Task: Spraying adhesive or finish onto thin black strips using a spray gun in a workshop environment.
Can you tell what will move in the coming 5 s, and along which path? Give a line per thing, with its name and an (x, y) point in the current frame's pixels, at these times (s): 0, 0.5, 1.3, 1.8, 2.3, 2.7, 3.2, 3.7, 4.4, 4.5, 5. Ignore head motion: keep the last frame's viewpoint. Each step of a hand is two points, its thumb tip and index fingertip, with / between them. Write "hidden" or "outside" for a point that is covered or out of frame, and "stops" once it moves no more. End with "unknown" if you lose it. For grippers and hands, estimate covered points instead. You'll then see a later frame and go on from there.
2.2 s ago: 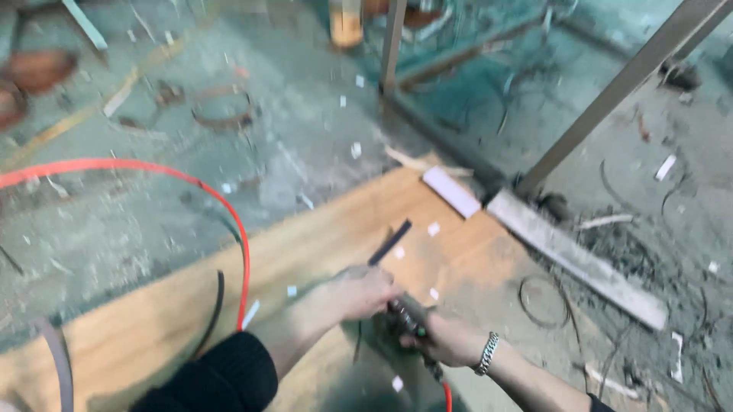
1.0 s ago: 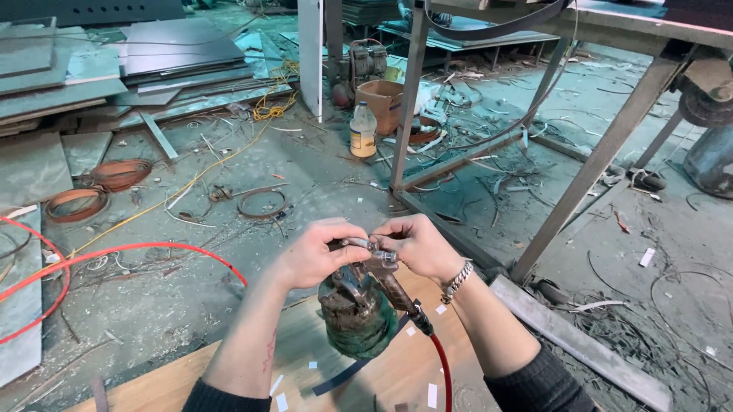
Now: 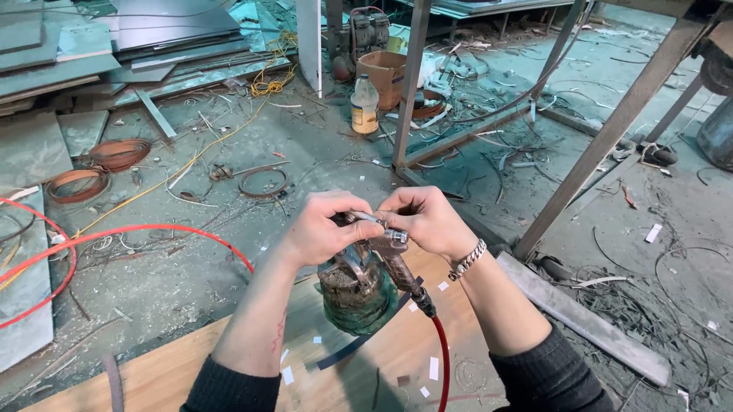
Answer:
metal spray gun with green-wrapped cup: (362, 272) (358, 273) (359, 275) (362, 271) (361, 271) (362, 270) (360, 271) (359, 271) (359, 272) (358, 275) (383, 295)
left hand: (383, 223)/(371, 219) (382, 221)/(367, 216) (385, 220)/(372, 214) (385, 215)/(370, 214) (386, 217)/(373, 213) (386, 216)/(371, 215) (387, 213)/(372, 214) (386, 213)/(370, 213) (382, 216)/(365, 215) (378, 218)/(362, 218) (420, 253)/(407, 249)
right hand: (378, 217)/(376, 214) (389, 200)/(388, 216) (374, 210)/(372, 202) (392, 198)/(392, 212) (381, 202)/(373, 205) (381, 199)/(380, 207) (384, 184)/(380, 205) (378, 200)/(371, 194) (384, 204)/(385, 208) (395, 205)/(397, 231) (393, 287)/(394, 279)

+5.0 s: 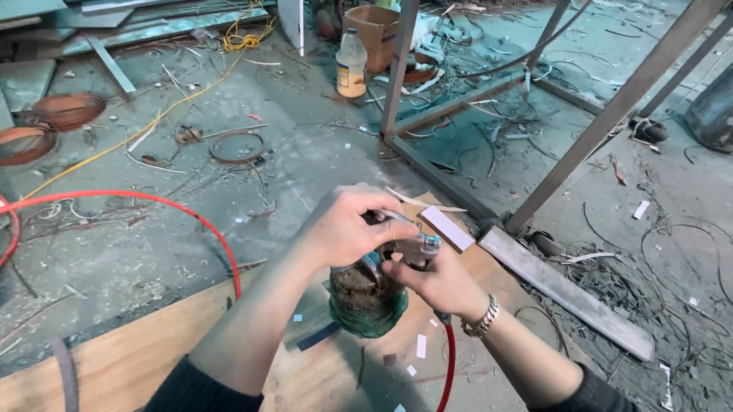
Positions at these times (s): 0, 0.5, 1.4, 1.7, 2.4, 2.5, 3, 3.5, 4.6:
metal spray gun with green-wrapped cup: (372, 278) (398, 329) (413, 350) (412, 349) (409, 353) (410, 352) (422, 343) (433, 335) (441, 326)
thin black strip: (321, 335) (321, 335) (350, 303) stops
left hand: (419, 227)/(403, 222) (312, 284)/(310, 277) (300, 352)/(301, 348) stops
right hand: (383, 268)/(385, 259) (399, 322)/(410, 336) (409, 333)/(424, 349) (407, 334)/(425, 353) (406, 335)/(422, 353) (407, 334)/(422, 352) (420, 325)/(436, 344) (438, 315)/(453, 337) (448, 301)/(461, 327)

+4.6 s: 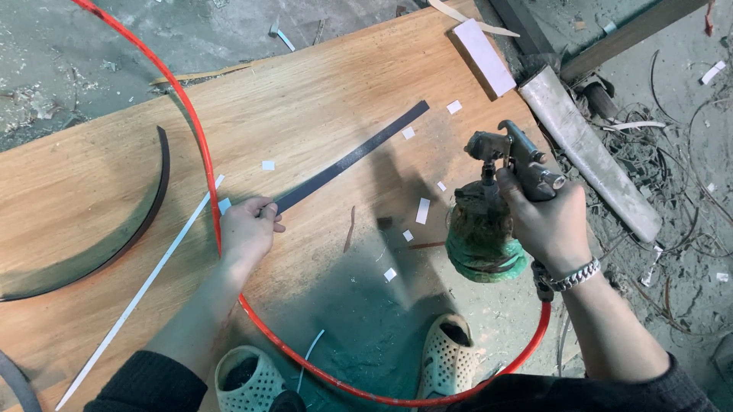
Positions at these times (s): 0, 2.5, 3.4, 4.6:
metal spray gun with green-wrapped cup: (490, 204) outside (496, 214) (413, 278)
thin black strip: (352, 158) (389, 139) (355, 159) (346, 162)
left hand: (273, 209)/(273, 205) (344, 147)/(344, 152) (274, 207)/(278, 204) (248, 224)/(256, 220)
right hand: (511, 171)/(521, 210) outside (514, 187)/(522, 214) (422, 264)/(450, 289)

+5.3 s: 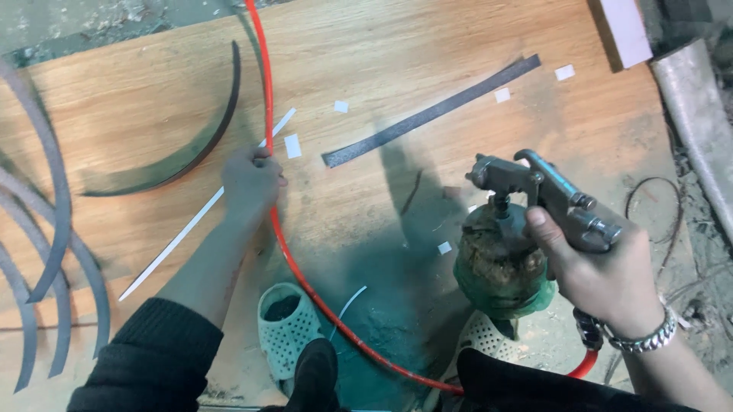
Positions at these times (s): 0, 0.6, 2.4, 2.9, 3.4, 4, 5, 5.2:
metal spray gun with green-wrapped cup: (512, 232) (607, 202) hidden hidden (541, 225) (529, 222) (527, 230) (526, 232)
red air hose: (275, 217) (275, 195) stops
thin black strip: (197, 162) (197, 162) (197, 162) (197, 162) (197, 150) (398, 118) (449, 113) (448, 115)
left hand: (268, 161)/(273, 156) (329, 176)/(313, 154) outside outside (170, 177)/(176, 174) (359, 157)/(380, 127) (371, 196)/(349, 165) (370, 195)/(349, 165)
right hand: (533, 218)/(536, 203) (654, 165)/(656, 189) unknown

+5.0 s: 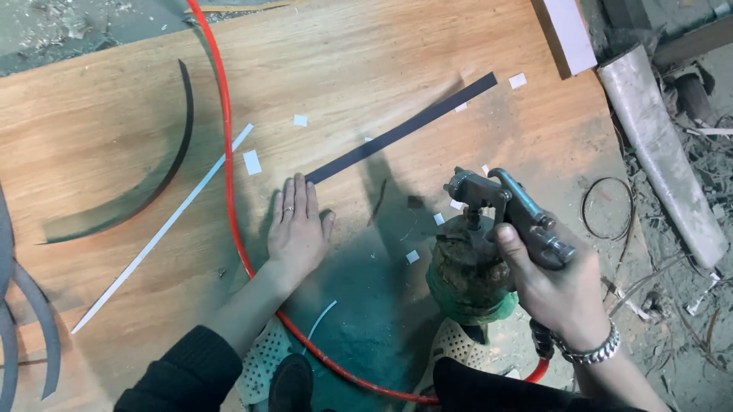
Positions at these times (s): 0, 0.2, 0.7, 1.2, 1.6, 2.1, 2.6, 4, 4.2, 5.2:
metal spray gun with green-wrapped cup: (479, 246) (477, 249) (499, 252) (521, 246) (539, 241) (559, 237) (499, 257) (461, 275) (479, 269) (545, 239)
thin black strip: (401, 130) (401, 131) (402, 133) (400, 134) (398, 136) (400, 136) (397, 138) (394, 146) (394, 146) (392, 139)
left hand: (333, 213)/(309, 182) (332, 212)/(309, 182) (331, 210)/(309, 182) (331, 209)/(310, 183) (330, 210)/(310, 183) (331, 209)/(310, 183) (327, 210)/(308, 185) (256, 202)/(254, 180) (265, 205)/(263, 181) (301, 199)/(279, 179)
right hand: (500, 235)/(508, 227) (505, 240)/(513, 240) (525, 240)/(524, 243) (551, 231)/(543, 240) (574, 224)/(569, 233) (597, 221)/(602, 234) (515, 251)/(526, 236) (472, 278)/(472, 241) (494, 267)/(503, 263) (578, 229)/(611, 194)

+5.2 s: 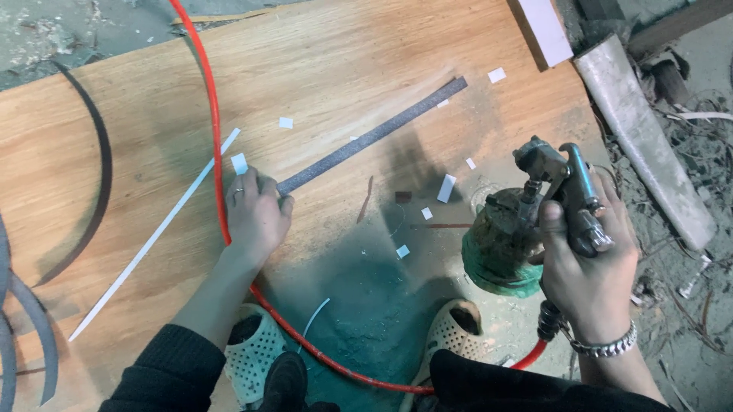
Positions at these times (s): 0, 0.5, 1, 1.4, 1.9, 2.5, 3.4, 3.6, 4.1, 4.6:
metal spray gun with green-wrapped cup: (518, 220) (499, 220) (495, 224) (470, 225) (466, 227) (468, 229) (452, 237) (447, 238) (445, 250) (461, 248)
thin black strip: (373, 135) (384, 129) (369, 113) outside (30, 241) stops
thin black strip: (107, 183) (107, 183) (107, 183) (107, 183) (107, 183) (99, 149) (378, 151) (376, 152) stops
left hand: (289, 199)/(267, 181) (323, 177)/(311, 164) (261, 133)/(239, 128) outside (9, 355)/outside (112, 178)/(121, 178) (341, 190)/(359, 163) (350, 189)/(357, 168) (308, 235)/(292, 214) (308, 233)/(293, 215)
right hand: (546, 207)/(577, 172) (530, 209)/(550, 188) (535, 211)/(550, 221) (497, 201)/(514, 182) (491, 205)/(499, 165) (500, 205)/(514, 202) (473, 231)/(489, 192) (465, 233)/(477, 194) (467, 241)/(481, 207) (480, 235)/(495, 206)

